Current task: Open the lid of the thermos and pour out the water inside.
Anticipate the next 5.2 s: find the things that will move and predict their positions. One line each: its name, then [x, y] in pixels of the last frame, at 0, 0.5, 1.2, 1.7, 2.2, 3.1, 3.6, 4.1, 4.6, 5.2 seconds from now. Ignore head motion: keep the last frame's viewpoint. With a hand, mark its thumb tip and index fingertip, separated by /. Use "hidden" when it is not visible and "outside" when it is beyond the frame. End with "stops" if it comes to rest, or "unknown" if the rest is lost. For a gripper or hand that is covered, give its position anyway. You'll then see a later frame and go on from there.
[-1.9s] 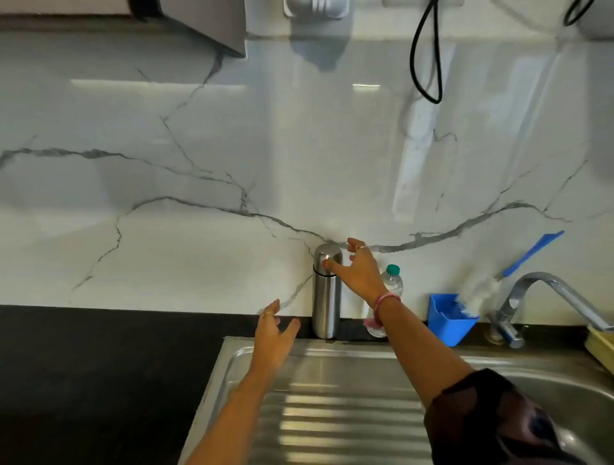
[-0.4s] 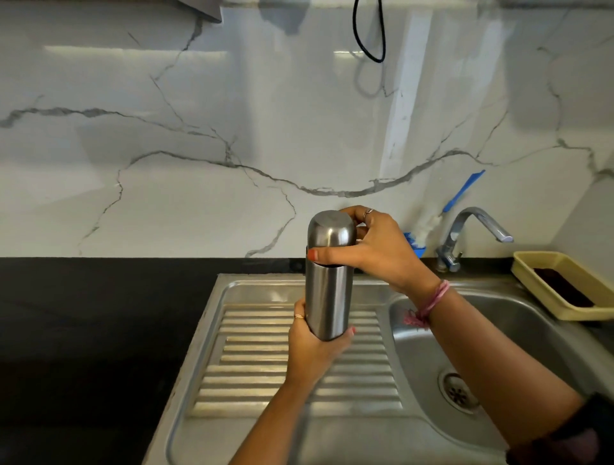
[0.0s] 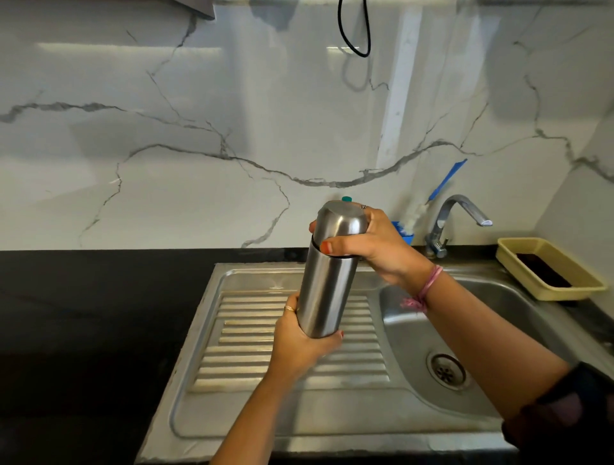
stainless steel thermos body: [324, 300] [326, 295] [320, 295] [315, 307] [312, 311] [284, 313] [266, 315] [270, 310] [287, 312] [316, 330]
steel thermos cup lid: [340, 225] [350, 218] [347, 217] [340, 239] [337, 244] [354, 224] [352, 296] [347, 302] stops
black thermos stopper: hidden hidden hidden hidden hidden [289, 245] [266, 251] [273, 248] [296, 247] [326, 246]
left hand: [345, 338]/[312, 294] [339, 340]/[314, 290] [335, 344]/[312, 295] [326, 351]/[302, 304] [324, 354]/[300, 311] [305, 346]/[274, 312] [289, 341]/[258, 315] [292, 335]/[262, 309] [311, 343]/[280, 309] [339, 373]/[313, 327]
right hand: [325, 250]/[319, 225] [336, 242]/[325, 215] [345, 241]/[323, 200] [343, 262]/[324, 218] [339, 265]/[324, 235] [350, 246]/[348, 211] [346, 311]/[356, 281] [341, 320]/[351, 288] [306, 234]/[310, 225] [299, 264]/[306, 243]

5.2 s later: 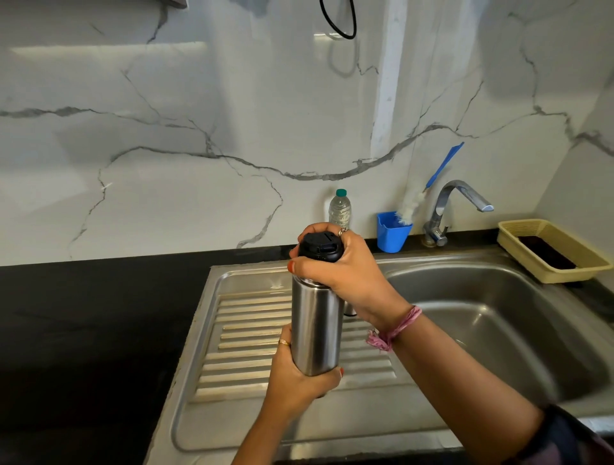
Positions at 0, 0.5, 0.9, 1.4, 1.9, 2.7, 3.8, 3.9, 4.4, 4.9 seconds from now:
stainless steel thermos body: [317, 333] [315, 326] [311, 326] [314, 329] [314, 330] [307, 328] [265, 331] [266, 330] [318, 320] [429, 315]
black thermos stopper: [320, 246] [321, 234] [334, 248] [336, 254] [338, 257] [342, 235] [361, 339] stops
left hand: [343, 377]/[312, 330] [340, 377]/[311, 324] [328, 373]/[303, 324] [330, 376]/[305, 327] [331, 376]/[306, 330] [325, 375]/[293, 329] [294, 370]/[260, 340] [295, 370]/[262, 340] [346, 373]/[314, 330] [454, 382]/[421, 327]
right hand: [293, 268]/[298, 244] [305, 260]/[291, 233] [336, 265]/[314, 239] [349, 277]/[317, 243] [345, 292]/[306, 238] [345, 264]/[319, 227] [362, 365]/[362, 324] [366, 363]/[367, 324] [321, 348]/[339, 301] [409, 340]/[423, 310]

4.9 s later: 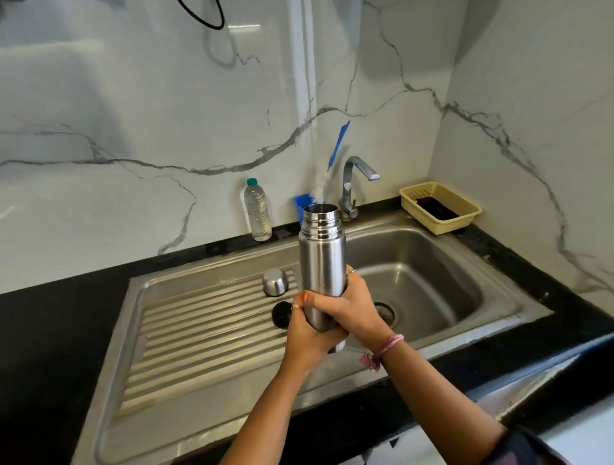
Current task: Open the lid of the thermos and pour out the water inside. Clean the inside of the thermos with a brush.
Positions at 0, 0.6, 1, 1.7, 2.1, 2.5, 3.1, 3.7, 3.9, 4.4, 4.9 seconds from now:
stainless steel thermos body: [323, 276] [441, 266] [448, 293] [470, 290] [470, 269] [453, 262] [444, 261] [420, 270] [403, 269] [358, 261] [350, 243]
left hand: [351, 328]/[323, 289] [345, 342]/[345, 337] [343, 352]/[340, 349] [343, 343]/[340, 342] [345, 340]/[341, 339] [344, 337]/[340, 336] [346, 337]/[341, 336] [343, 317]/[342, 313] [346, 297]/[333, 289] [375, 248]/[344, 241] [364, 232]/[337, 221]
right hand: [303, 301]/[317, 272] [431, 286]/[437, 261] [454, 317]/[448, 287] [467, 306]/[449, 273] [462, 273]/[437, 251] [444, 266]/[418, 246] [435, 263]/[408, 244] [413, 288]/[414, 249] [388, 289]/[399, 263] [343, 279]/[352, 255] [381, 187]/[373, 181]

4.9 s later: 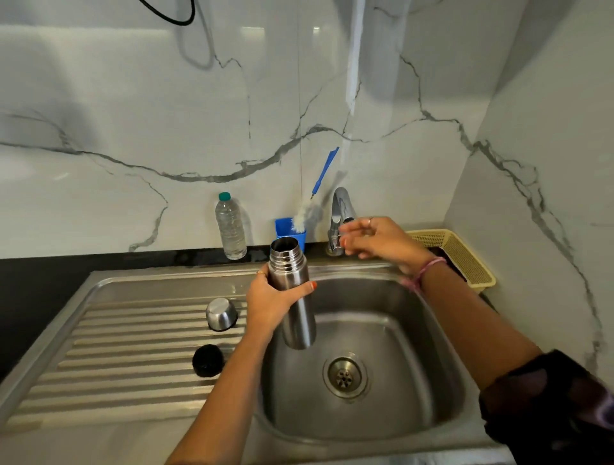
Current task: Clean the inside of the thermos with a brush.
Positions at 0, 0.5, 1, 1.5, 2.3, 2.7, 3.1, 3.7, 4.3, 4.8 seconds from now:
stainless steel thermos body: [294, 297] [301, 306] [295, 299] [288, 310] [280, 339] [283, 340] [290, 335] [334, 305] [351, 276] [342, 277]
blue and white bottle brush: [311, 200] [311, 200] [307, 196] [324, 165] [351, 291] [357, 325] [386, 327] [422, 284] [412, 273] [404, 279]
left hand: [314, 288]/[287, 266] [316, 296]/[289, 282] [312, 294]/[287, 279] [305, 306]/[280, 287] [299, 333]/[271, 310] [303, 335]/[275, 308] [314, 327]/[283, 299] [356, 297]/[334, 271] [374, 268]/[351, 237] [363, 271]/[347, 243]
right hand: [346, 236]/[342, 227] [346, 176]/[339, 173] [314, 169]/[309, 164] [343, 111]/[323, 123] [363, 280]/[359, 295] [402, 346]/[388, 330] [428, 365]/[424, 363] [433, 308]/[425, 317] [419, 290]/[416, 308] [412, 296]/[415, 312]

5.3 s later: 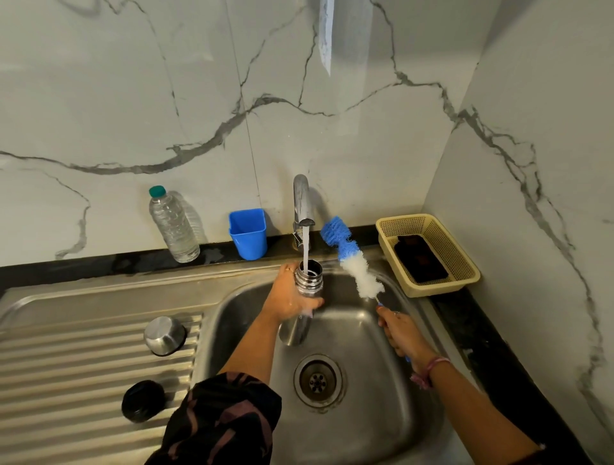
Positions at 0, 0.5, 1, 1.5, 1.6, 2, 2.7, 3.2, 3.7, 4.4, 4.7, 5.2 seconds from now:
stainless steel thermos body: [300, 307] [293, 324] [292, 328] [287, 324] [287, 323] [291, 317] [274, 322] [282, 325] [283, 327] [282, 322] [284, 320] [286, 316]
blue and white bottle brush: [367, 285] [387, 280] [388, 259] [356, 242] [352, 242] [328, 259] [320, 270] [321, 269] [317, 267] [310, 260] [317, 264] [312, 257]
left hand: [325, 307]/[303, 269] [314, 321]/[297, 289] [316, 324]/[301, 289] [308, 325]/[298, 292] [307, 323]/[295, 291] [313, 317]/[302, 281] [299, 330]/[289, 293] [310, 324]/[291, 289] [310, 327]/[293, 295] [311, 320]/[291, 288] [312, 318]/[291, 283] [315, 314]/[294, 283]
right hand: [380, 307]/[381, 328] [418, 285]/[411, 290] [411, 248]/[406, 256] [374, 217]/[379, 221] [369, 219]/[379, 224] [335, 243]/[355, 238] [349, 240]/[347, 240] [339, 240]/[355, 247] [346, 232]/[339, 235] [334, 234]/[335, 230] [332, 238]/[351, 236] [345, 225]/[343, 226]

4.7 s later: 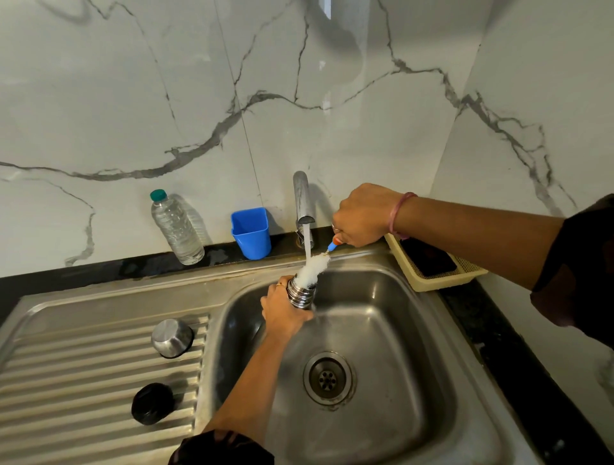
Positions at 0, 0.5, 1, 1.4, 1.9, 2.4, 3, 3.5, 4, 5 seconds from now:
stainless steel thermos body: [290, 319] [291, 315] [291, 310] [294, 310] [294, 312] [293, 311] [292, 312] [299, 315] [314, 336] [279, 368]
blue and white bottle brush: [319, 262] [314, 255] [315, 265] [314, 274] [316, 271] [316, 269] [315, 271] [323, 274] [336, 300] [315, 421]
left hand: [318, 316]/[296, 282] [320, 312]/[299, 281] [315, 309]/[296, 274] [321, 306]/[301, 270] [322, 314]/[303, 280] [322, 311]/[303, 278] [321, 311]/[301, 277] [334, 317]/[311, 277] [338, 353]/[292, 289] [278, 354]/[279, 359]
right hand: [334, 235]/[354, 232] [346, 221]/[345, 223] [323, 242]/[341, 235] [316, 264]/[331, 254] [342, 206]/[346, 225] [314, 238]/[299, 228] [331, 243]/[299, 232] [321, 307]/[311, 267] [309, 333]/[317, 299] [335, 440]/[350, 431]

